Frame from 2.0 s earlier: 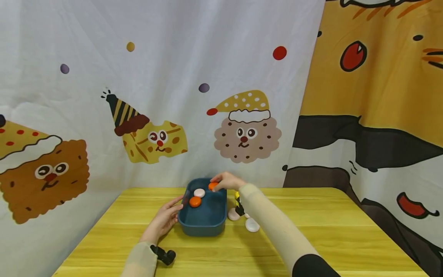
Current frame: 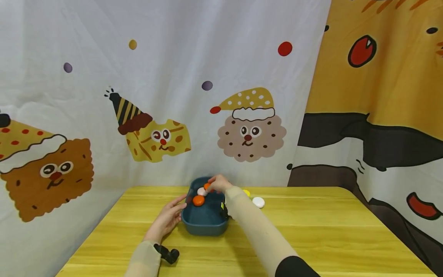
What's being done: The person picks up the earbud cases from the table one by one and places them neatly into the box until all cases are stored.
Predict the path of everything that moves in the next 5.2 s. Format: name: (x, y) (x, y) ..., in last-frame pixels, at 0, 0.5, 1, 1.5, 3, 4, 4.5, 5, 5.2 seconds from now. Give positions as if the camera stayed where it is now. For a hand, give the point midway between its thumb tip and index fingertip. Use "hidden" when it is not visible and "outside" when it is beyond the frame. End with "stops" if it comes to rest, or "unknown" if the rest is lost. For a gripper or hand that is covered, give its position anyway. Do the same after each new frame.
orange earbud case: (208, 187) (210, 197) stops
white earbud case: (258, 202) (258, 202) (258, 202) (258, 202) (258, 202) (258, 202) (259, 198) (262, 186) (262, 183)
right hand: (207, 188) (207, 194) (208, 189) (220, 177) (258, 198) (258, 204) (259, 199) (261, 188) (261, 185)

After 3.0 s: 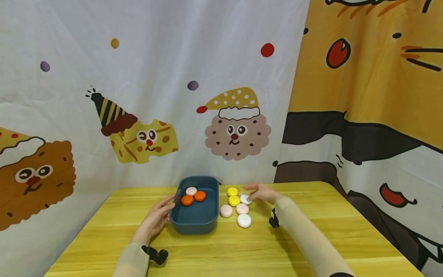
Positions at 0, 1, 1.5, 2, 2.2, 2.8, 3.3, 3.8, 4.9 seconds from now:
white earbud case: (246, 199) (246, 199) (247, 195) (249, 184) (248, 181) (249, 179) (247, 177) (245, 176) (229, 177)
right hand: (246, 195) (246, 201) (246, 196) (249, 185) (248, 182) (248, 180) (246, 177) (245, 176) (228, 178)

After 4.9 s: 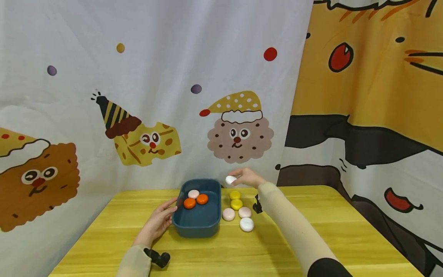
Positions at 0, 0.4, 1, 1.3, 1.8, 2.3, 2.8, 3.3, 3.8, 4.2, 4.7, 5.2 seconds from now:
white earbud case: (231, 180) (227, 182) (221, 184) (218, 184) (215, 184) (212, 185) (213, 188) (210, 194) stops
right hand: (231, 181) (227, 183) (220, 185) (218, 185) (214, 185) (211, 187) (212, 189) (214, 187) (227, 188) (239, 196) (246, 210) (246, 216)

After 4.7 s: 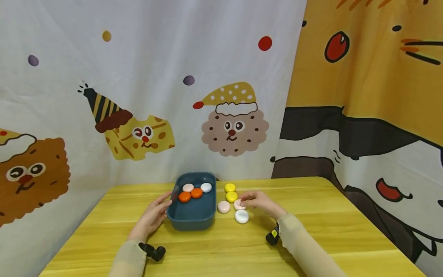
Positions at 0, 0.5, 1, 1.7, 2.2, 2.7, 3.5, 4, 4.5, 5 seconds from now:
white earbud case: (242, 216) (242, 216) (242, 216) (242, 217) (241, 217) (241, 214) (242, 202) (241, 194) (239, 188) (235, 186)
right hand: (241, 202) (241, 208) (241, 214) (241, 219) (241, 218) (241, 215) (241, 202) (240, 195) (238, 188) (234, 187)

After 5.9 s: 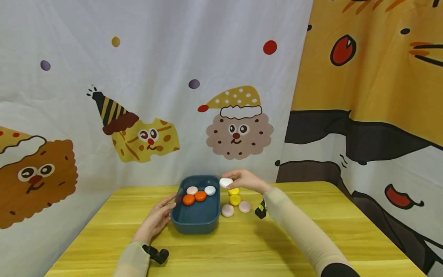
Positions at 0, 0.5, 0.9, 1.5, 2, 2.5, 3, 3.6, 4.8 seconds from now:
white earbud case: (226, 183) (219, 184) (215, 185) (212, 188) (210, 191) (211, 198) stops
right hand: (225, 183) (217, 185) (213, 186) (209, 190) (209, 192) (209, 193) (212, 188) (231, 191) (243, 204)

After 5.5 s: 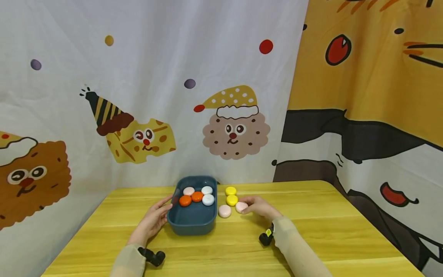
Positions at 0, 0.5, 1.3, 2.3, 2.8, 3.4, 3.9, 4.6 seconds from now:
pale pink earbud case: (242, 207) (242, 207) (242, 204) (243, 197) (243, 195) (240, 190) (233, 185) (220, 181)
right hand: (241, 207) (241, 208) (242, 205) (243, 198) (243, 195) (239, 190) (233, 186) (219, 182)

